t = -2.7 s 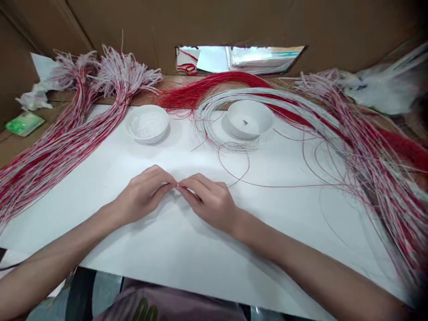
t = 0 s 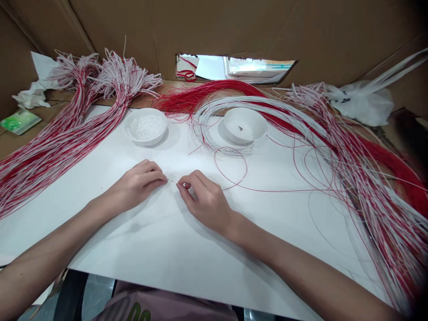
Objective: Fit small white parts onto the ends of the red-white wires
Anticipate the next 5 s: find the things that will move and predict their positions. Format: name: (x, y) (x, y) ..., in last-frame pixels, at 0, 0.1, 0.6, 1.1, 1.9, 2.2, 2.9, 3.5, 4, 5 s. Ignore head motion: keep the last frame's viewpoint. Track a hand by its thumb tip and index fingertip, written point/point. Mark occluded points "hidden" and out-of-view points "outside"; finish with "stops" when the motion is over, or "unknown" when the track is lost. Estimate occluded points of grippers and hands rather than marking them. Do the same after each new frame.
small white part: hidden (167, 180) (171, 184) (171, 183) (172, 186) stops
left hand: (163, 179)/(169, 183) (163, 179)/(168, 181) (170, 184)/(169, 181) (169, 183)/(169, 181) (170, 185)/(169, 184) (169, 186)/(169, 184) (170, 186)/(169, 185) (170, 186)/(170, 184) (171, 187)/(171, 182) (168, 189)/(175, 186)

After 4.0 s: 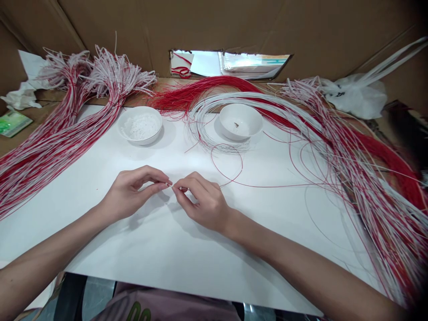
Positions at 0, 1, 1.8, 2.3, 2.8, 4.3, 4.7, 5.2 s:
small white part: hidden hidden hidden hidden (167, 177) (168, 185) stops
left hand: (167, 186)/(167, 181) (164, 188)/(171, 185) (161, 190)/(168, 190) (162, 183)/(169, 177) (162, 176)/(168, 178) (166, 184)/(168, 183) (166, 186)/(168, 185) (167, 188)/(167, 186)

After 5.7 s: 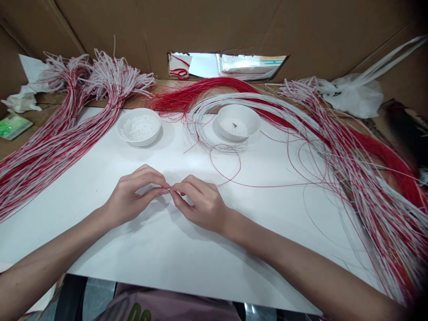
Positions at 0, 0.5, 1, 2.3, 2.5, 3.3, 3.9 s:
left hand: (167, 189)/(169, 188) (163, 186)/(168, 185) (159, 180)/(162, 182) (154, 174)/(158, 175) (154, 174)/(160, 173) (153, 173)/(159, 173) (164, 181)/(167, 173)
right hand: (175, 191)/(174, 193) (175, 188)/(172, 186) (181, 186)/(179, 191) (180, 182)/(174, 186) (181, 182)/(175, 185) (183, 182)/(177, 184) (178, 182)/(174, 187)

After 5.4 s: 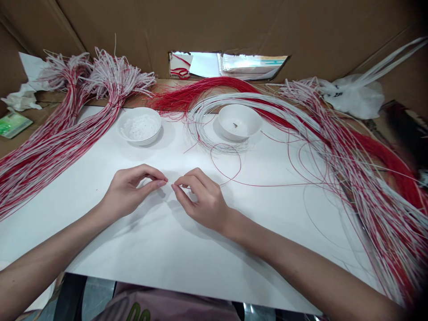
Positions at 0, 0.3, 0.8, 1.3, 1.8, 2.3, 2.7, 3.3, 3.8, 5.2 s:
left hand: (166, 182)/(163, 179) (165, 183)/(163, 179) (167, 185)/(165, 184) (168, 189)/(165, 187) (167, 189)/(165, 188) (168, 191)/(167, 189) (165, 186)/(166, 186) (160, 180)/(164, 180) (158, 177)/(161, 178) (166, 180)/(164, 177)
right hand: (177, 187)/(176, 189) (178, 188)/(176, 189) (178, 188)/(177, 191) (176, 190)/(174, 192) (176, 190)/(173, 192) (175, 190)/(173, 192) (175, 187)/(173, 188) (183, 184)/(181, 188) (185, 182)/(181, 185) (179, 184)/(177, 187)

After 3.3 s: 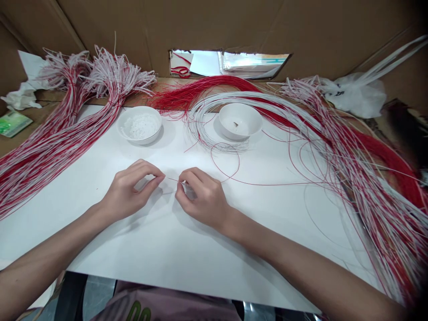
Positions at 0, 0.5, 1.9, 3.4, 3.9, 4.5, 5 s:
left hand: (160, 179)/(164, 179) (158, 176)/(162, 177) (166, 178)/(164, 176) (166, 180)/(166, 180) stops
right hand: (183, 183)/(181, 187) (185, 181)/(181, 184) (179, 183)/(177, 186) (178, 186)/(176, 188) (177, 187)/(175, 190) (177, 188)/(174, 190) (174, 188)/(173, 184)

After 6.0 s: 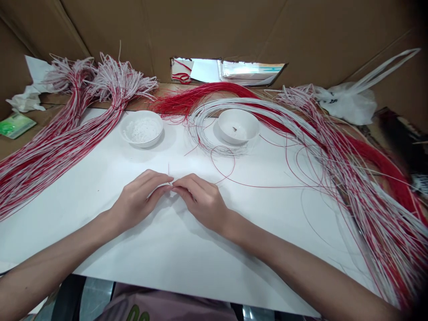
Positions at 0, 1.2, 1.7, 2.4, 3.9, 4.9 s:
thin red wire: (244, 185) (252, 185) stops
left hand: (166, 188)/(176, 182) (155, 169)/(159, 165) (159, 173)/(160, 171) (158, 173)/(161, 169) (160, 180)/(163, 181) (163, 182)/(169, 179)
right hand: (177, 187)/(174, 189) (191, 173)/(188, 174) (190, 170)/(187, 170) (190, 169)/(187, 172) (185, 174)/(181, 178) (181, 179)/(178, 181)

